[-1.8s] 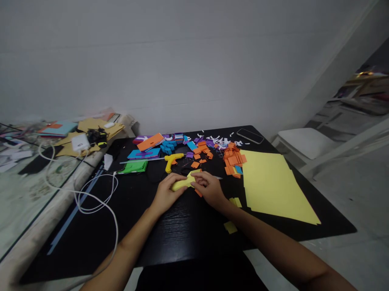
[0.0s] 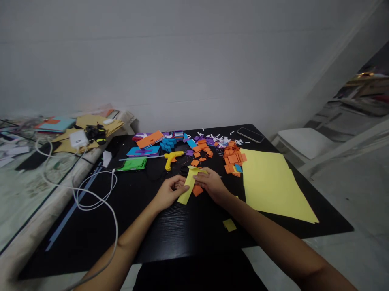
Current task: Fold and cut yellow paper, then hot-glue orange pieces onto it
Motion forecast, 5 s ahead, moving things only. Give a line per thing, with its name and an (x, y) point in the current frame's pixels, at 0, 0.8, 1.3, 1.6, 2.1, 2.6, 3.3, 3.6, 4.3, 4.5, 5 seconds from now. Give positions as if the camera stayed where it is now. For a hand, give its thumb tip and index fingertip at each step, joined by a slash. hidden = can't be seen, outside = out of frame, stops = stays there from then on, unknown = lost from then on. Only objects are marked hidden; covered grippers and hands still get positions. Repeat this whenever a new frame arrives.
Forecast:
small folded yellow paper: (190, 183) (189, 182) (189, 178) (186, 178) (186, 182) (186, 180) (185, 184) (188, 185) (184, 194) (187, 193) (189, 190)
left hand: (191, 186)/(189, 185) (190, 185)/(188, 187) (188, 182)/(187, 184) (187, 182)/(187, 182) (186, 184)/(185, 178) (186, 183)/(186, 176) (188, 190)/(188, 180) (193, 201)/(193, 178) (187, 191)/(192, 183) (186, 190)/(190, 184) (186, 188)/(188, 183)
right hand: (193, 176)/(198, 172) (193, 176)/(195, 169) (195, 177)/(194, 173) (188, 183)/(188, 176) (192, 179)/(190, 173) (191, 182)/(190, 173) (192, 180)/(189, 176) (192, 181)/(190, 178) (188, 186)/(186, 181) stops

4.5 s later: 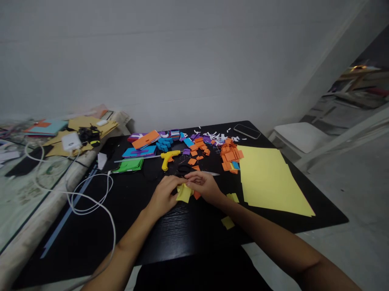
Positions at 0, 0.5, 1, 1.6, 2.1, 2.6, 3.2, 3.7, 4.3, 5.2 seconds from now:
small folded yellow paper: (184, 192) (186, 190) (188, 189) (188, 189) (189, 191) (190, 189) (189, 191) stops

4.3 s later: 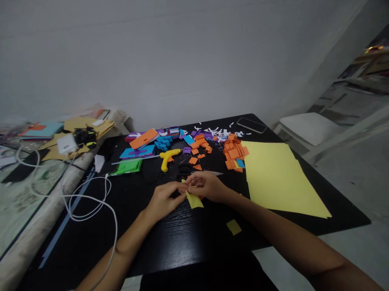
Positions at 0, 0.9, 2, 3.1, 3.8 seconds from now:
small folded yellow paper: (193, 198) (192, 196) (186, 194) stops
left hand: (186, 193)/(188, 188) (186, 192)/(188, 187) (184, 184)/(184, 185) (183, 191)/(187, 184) (183, 189)/(184, 185)
right hand: (186, 191)/(186, 185) (187, 191)/(185, 183) (185, 186)/(184, 183) (186, 186)/(185, 178) (192, 194)/(184, 192)

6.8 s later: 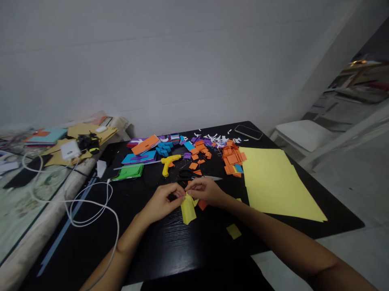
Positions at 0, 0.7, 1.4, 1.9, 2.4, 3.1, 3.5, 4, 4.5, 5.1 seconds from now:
left hand: (185, 197)/(185, 197) (186, 196)/(184, 196) (188, 199)/(183, 194) (185, 195)/(184, 195) (186, 201)/(183, 203) (184, 202)/(182, 202) (185, 205)/(182, 205) (185, 204)/(183, 205) stops
right hand: (187, 194)/(185, 192) (188, 194)/(185, 193) (194, 202)/(186, 200) (193, 198)/(184, 197) (192, 200)/(183, 199) (192, 201)/(184, 199) (193, 205)/(184, 205) stops

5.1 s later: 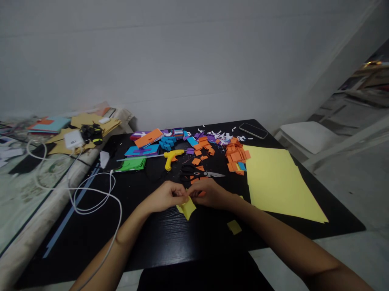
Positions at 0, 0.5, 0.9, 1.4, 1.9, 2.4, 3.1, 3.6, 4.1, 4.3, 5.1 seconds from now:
small folded yellow paper: (187, 208) (187, 206) (188, 208) (186, 206) (186, 208) (188, 203) (188, 194) (187, 187) (187, 184) stops
left hand: (189, 199)/(187, 202) (189, 199)/(187, 203) (187, 203)/(185, 202) (185, 201)/(183, 203) (188, 201)/(184, 204) (185, 194)/(188, 198) (189, 194)/(184, 193) (189, 189)/(190, 181) (188, 185)/(186, 180) (188, 184)/(185, 179) (189, 186)/(187, 176)
right hand: (193, 199)/(186, 199) (192, 202)/(187, 199) (193, 202)/(186, 199) (193, 202)/(187, 200) (193, 203)/(185, 201) (192, 202)/(191, 197) (191, 198)/(191, 192) (189, 191)/(188, 183) (189, 188)/(190, 179) (190, 185)/(191, 176) (189, 187)/(191, 176)

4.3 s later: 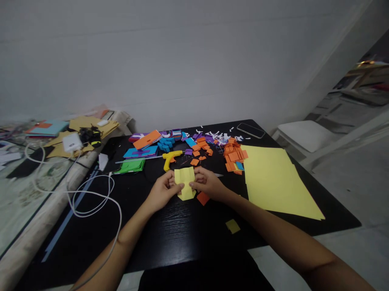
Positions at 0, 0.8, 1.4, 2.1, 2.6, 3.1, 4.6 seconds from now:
small folded yellow paper: (185, 184) (184, 184) (184, 182) (186, 180) (186, 177) (186, 190) (186, 192)
left hand: (186, 184)/(184, 179) (187, 186)/(185, 177) (185, 185)/(183, 177) (182, 184)/(182, 173) (181, 181)/(182, 168) (187, 186)/(185, 184) (186, 185)/(186, 188)
right hand: (188, 186)/(189, 177) (188, 187)/(189, 176) (187, 185)/(190, 175) (189, 182)/(191, 173) (190, 179)/(193, 178) (191, 185)/(189, 187) (187, 189)/(187, 184)

